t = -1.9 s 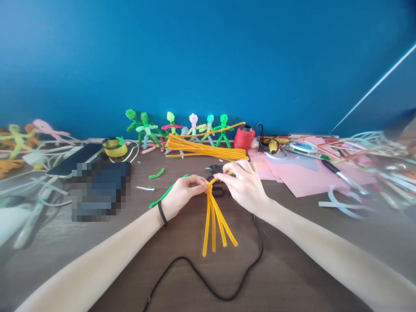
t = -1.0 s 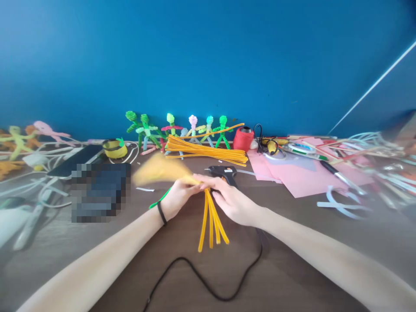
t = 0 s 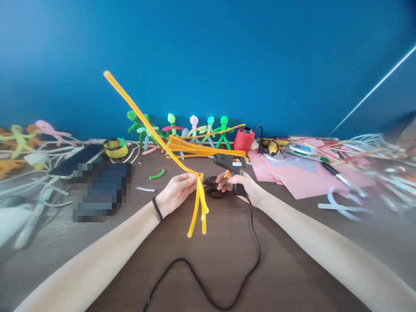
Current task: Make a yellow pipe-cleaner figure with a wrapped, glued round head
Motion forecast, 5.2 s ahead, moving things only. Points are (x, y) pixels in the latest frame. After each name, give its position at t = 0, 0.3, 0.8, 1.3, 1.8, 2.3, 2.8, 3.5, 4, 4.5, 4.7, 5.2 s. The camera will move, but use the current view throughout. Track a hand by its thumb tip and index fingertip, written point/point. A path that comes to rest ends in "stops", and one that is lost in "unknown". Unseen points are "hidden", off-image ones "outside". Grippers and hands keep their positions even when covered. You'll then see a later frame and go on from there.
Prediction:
black hot glue gun: (233, 166) (225, 173) (227, 174) (227, 175) (227, 176) (227, 176) (227, 176) (227, 176) (230, 166) (233, 169) (228, 174) (227, 173)
left hand: (199, 179)/(198, 181) (201, 180)/(200, 180) (201, 180)/(200, 182) (201, 182)/(200, 182) (201, 181)/(201, 182) (201, 181)/(202, 182) (201, 181)/(201, 182) (201, 182)/(201, 183) (202, 182)/(203, 181) (200, 181)/(201, 181) (200, 181)/(201, 181) (206, 183)/(206, 184)
right hand: (228, 182)/(223, 180) (230, 189)/(220, 183) (222, 185)/(227, 192) (222, 187)/(227, 194) (224, 189)/(227, 196) (224, 189)/(227, 198) (224, 189)/(227, 198) (223, 188)/(225, 190) (225, 168)/(222, 181) (229, 168)/(236, 183) (230, 171)/(242, 184) (211, 184)/(202, 169)

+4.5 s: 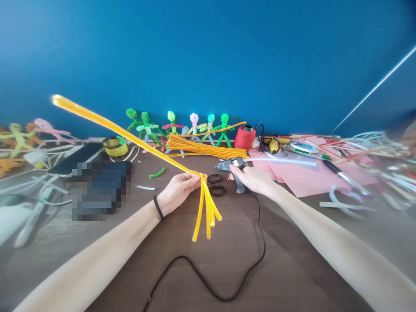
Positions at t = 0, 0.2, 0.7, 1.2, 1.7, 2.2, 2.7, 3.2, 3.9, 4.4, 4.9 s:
yellow pipe-cleaner figure in progress: (203, 180) (203, 180) (207, 181) (209, 183) (210, 184) (211, 187) (212, 188) (212, 188) (209, 189) stops
black hot glue gun: (234, 167) (229, 172) (228, 171) (227, 170) stops
left hand: (201, 179)/(202, 178) (201, 179)/(202, 179) (206, 181)/(207, 182) (208, 183)/(208, 183) (208, 184)/(207, 186) (210, 186)/(208, 189) (211, 186)/(208, 191) (210, 186)/(210, 191) (209, 185)/(208, 192) (207, 183)/(208, 188) (207, 183)/(211, 185)
right hand: (230, 166)/(237, 181) (231, 169)/(243, 183) (212, 182)/(203, 166) (214, 176)/(212, 177) (214, 179)/(215, 179) (218, 180)/(213, 184) (218, 182)/(213, 186) (216, 183)/(212, 186) (214, 184)/(213, 189) (214, 182)/(219, 185) (214, 184)/(222, 186)

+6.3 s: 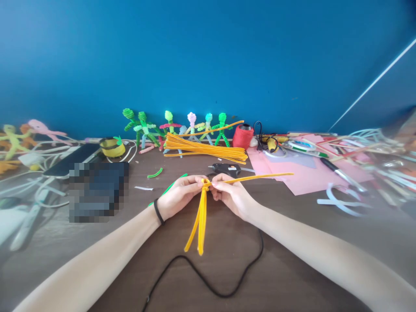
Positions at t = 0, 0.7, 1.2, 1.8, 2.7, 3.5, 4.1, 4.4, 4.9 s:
yellow pipe-cleaner figure in progress: (205, 185) (205, 184) (205, 184) (207, 183) (209, 185) (209, 185) (199, 179) (196, 175) (191, 172)
left hand: (204, 185)/(206, 186) (203, 184)/(206, 184) (203, 185)/(207, 184) (205, 184)/(207, 184) (210, 187)/(205, 189) (208, 187)/(207, 186) (200, 181)/(201, 180) (196, 178)/(198, 177) (189, 175)/(193, 172)
right hand: (214, 185)/(217, 186) (212, 187)/(218, 189) (211, 187)/(209, 186) (214, 186)/(216, 187) (215, 183)/(216, 185) (214, 185)/(216, 186) (216, 179)/(216, 178) (226, 170)/(232, 177) (226, 173)/(236, 174)

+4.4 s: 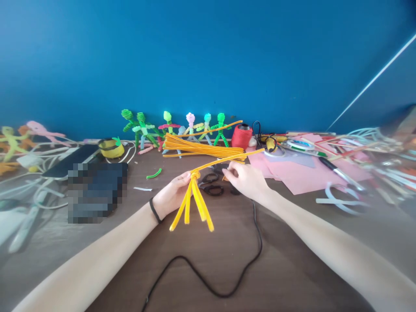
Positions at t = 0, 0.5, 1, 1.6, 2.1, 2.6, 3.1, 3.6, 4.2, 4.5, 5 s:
black hot glue gun: (224, 168) (224, 165) (224, 167) (223, 172) (225, 173) (225, 172) (225, 172) (225, 172) (228, 165) (232, 161) (229, 169)
left hand: (195, 178)/(197, 177) (188, 175)/(191, 172) (186, 174)/(189, 171) (193, 180)/(192, 179) stops
right hand: (225, 170)/(230, 177) (224, 173)/(234, 174) (229, 181)/(225, 177) (226, 186)/(228, 189) (223, 188)/(230, 195) (223, 189)/(231, 194) (224, 190)/(231, 193) (223, 190)/(230, 193) (225, 170)/(221, 177) (232, 159)/(230, 175) (227, 170)/(238, 182)

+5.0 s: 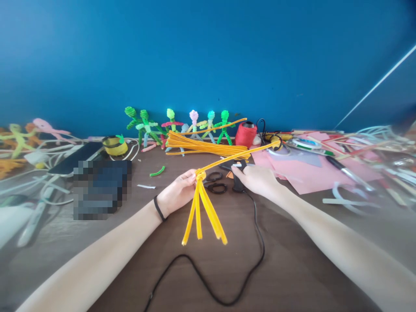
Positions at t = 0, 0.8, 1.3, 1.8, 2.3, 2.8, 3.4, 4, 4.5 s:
yellow pipe-cleaner figure in progress: (200, 176) (204, 180) (203, 182) (203, 182) (205, 183) (205, 183) (206, 184) (209, 180) (209, 182)
left hand: (199, 178)/(199, 179) (202, 183)/(201, 181) (200, 184)/(201, 180) (200, 186)/(204, 179) (201, 188)/(206, 182) (201, 188)/(206, 183) (203, 190)/(206, 185) (206, 177)/(206, 176) (210, 182)/(207, 181)
right hand: (232, 168)/(243, 180) (220, 176)/(218, 176) (217, 181)/(224, 182) (216, 184)/(223, 185) (214, 188)/(210, 184) (214, 187)/(212, 185) (214, 189)/(211, 186) (216, 183)/(214, 184) (216, 183)/(214, 185)

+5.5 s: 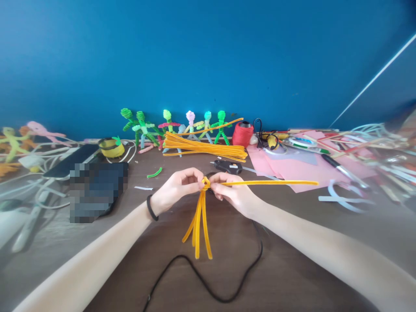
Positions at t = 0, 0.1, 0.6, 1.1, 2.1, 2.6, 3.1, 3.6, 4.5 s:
left hand: (204, 185)/(202, 185) (205, 185)/(203, 184) (203, 183)/(203, 184) (203, 184)/(202, 184) (204, 179)/(203, 182) (209, 185)/(206, 186) (209, 185)/(205, 189) (204, 179)/(204, 182) (198, 172)/(199, 172)
right hand: (212, 187)/(209, 187) (211, 187)/(209, 187) (212, 187)/(214, 188) (213, 187)/(213, 186) (212, 184)/(216, 188) (211, 186)/(217, 190) (210, 186)/(214, 189) (213, 181)/(218, 187) (213, 182)/(219, 187)

